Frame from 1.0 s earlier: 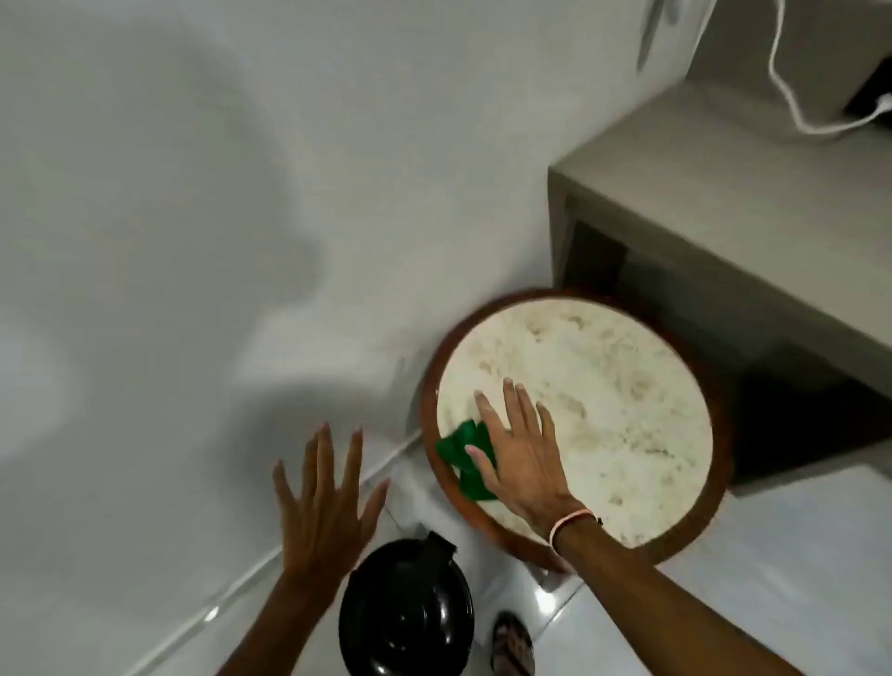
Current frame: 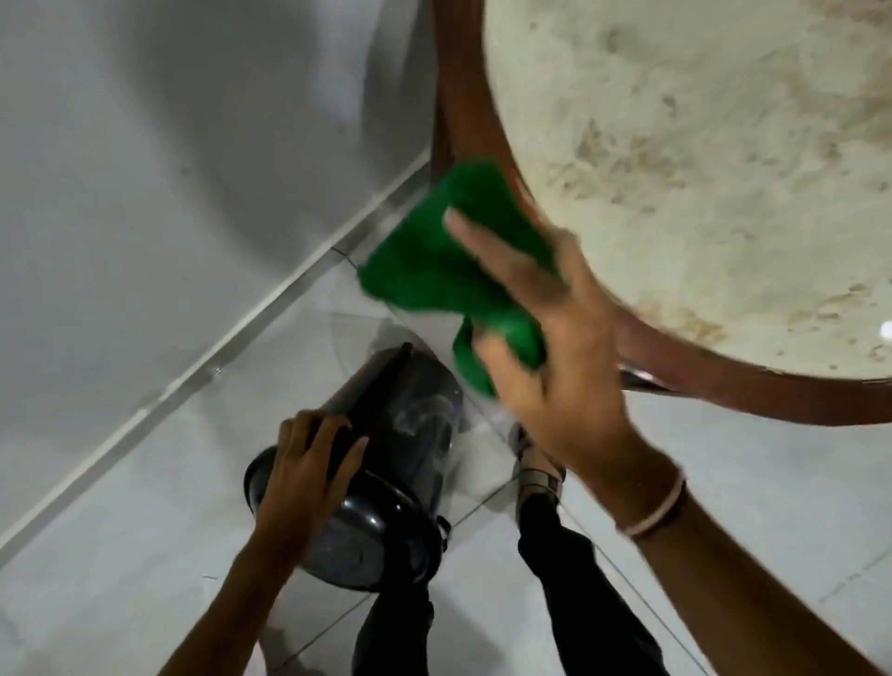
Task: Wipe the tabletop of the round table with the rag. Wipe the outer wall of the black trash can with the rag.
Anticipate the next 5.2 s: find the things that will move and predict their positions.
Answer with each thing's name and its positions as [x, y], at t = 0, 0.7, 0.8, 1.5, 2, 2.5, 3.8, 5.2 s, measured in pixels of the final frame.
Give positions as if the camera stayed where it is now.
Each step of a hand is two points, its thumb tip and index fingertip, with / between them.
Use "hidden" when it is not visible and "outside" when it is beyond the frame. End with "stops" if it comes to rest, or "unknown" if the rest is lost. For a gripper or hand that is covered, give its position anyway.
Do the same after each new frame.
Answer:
green rag: [457, 265] [339, 432] [336, 455] [393, 397] [459, 424] [426, 422] [378, 557] [423, 378]
black trash can: [374, 467] [328, 477] [337, 477] [356, 488] [370, 497] [346, 523] [347, 543] [347, 533]
left hand: [364, 438]/[339, 430] [255, 449]/[271, 449] [249, 459]/[268, 460] unknown
right hand: [491, 317]/[465, 221] [334, 455]/[325, 423] [333, 489]/[320, 456] [380, 413]/[395, 389] [452, 434]/[460, 416] [417, 441]/[427, 421] [374, 592]/[360, 546] [429, 386]/[417, 355]

